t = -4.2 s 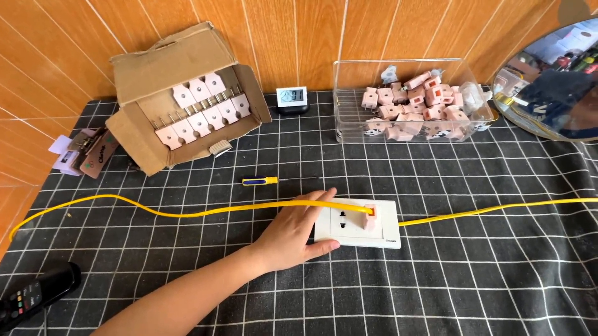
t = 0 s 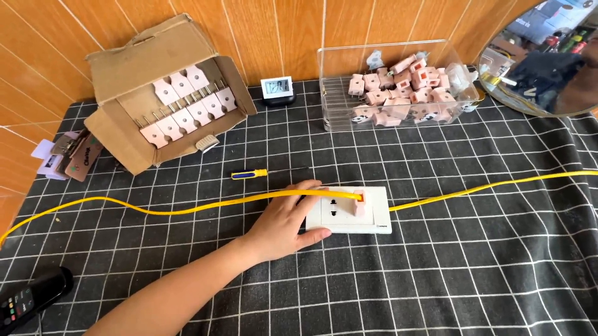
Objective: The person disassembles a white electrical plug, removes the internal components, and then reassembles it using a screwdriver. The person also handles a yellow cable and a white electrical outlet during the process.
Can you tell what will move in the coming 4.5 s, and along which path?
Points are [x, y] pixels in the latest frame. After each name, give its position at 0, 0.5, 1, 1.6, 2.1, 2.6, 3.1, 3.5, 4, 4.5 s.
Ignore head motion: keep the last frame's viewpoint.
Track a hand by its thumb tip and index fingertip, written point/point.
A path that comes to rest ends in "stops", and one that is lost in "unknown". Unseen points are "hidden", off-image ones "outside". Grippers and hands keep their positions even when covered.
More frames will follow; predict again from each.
pink plug with yellow cable: [357, 203] [357, 203] [357, 203] [357, 203] [357, 203] [357, 203] [358, 201] [339, 199] [344, 196] [368, 195]
white electrical outlet box: [348, 209] [348, 209] [348, 209] [348, 209] [348, 209] [348, 209] [348, 209] [365, 183] [404, 152] [404, 152]
left hand: [327, 233]/[328, 189] [328, 233]/[330, 188] [330, 233]/[331, 196] [330, 232]/[330, 195] [330, 232]/[329, 198] [334, 233]/[331, 196] [363, 210]/[366, 190] [335, 211]/[342, 188] [320, 201]/[339, 193] [344, 240]/[353, 238]

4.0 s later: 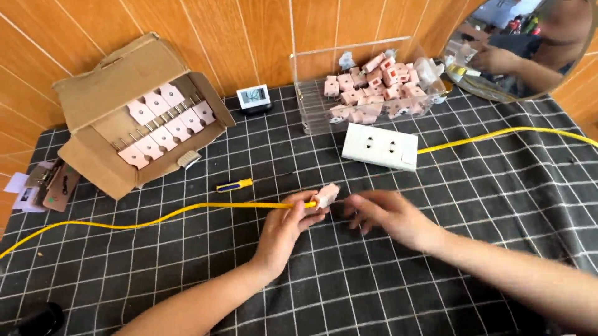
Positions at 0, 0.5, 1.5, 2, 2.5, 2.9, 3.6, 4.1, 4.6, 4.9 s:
pink plug with yellow cable: [326, 196] [348, 193] [356, 193] [353, 189] [353, 190] [351, 189] stops
yellow and blue screwdriver: [247, 183] [247, 183] [306, 209] [302, 205] [304, 207] [304, 207] [299, 209] [296, 209] [300, 203] [297, 207]
left hand: [302, 204]/[321, 194] [329, 239]/[337, 236] [307, 217]/[308, 205] [298, 210]/[303, 203] [297, 213]/[308, 208] [297, 215]/[308, 204] [292, 208]/[299, 202] [294, 207]/[298, 199] [299, 209]/[303, 194] [294, 205]/[298, 196]
right hand: [355, 197]/[342, 204] [357, 189]/[342, 196] [364, 181]/[343, 177] [364, 177]/[341, 173] [364, 176]/[340, 174] [361, 183]/[342, 175] [353, 190]/[342, 176] stops

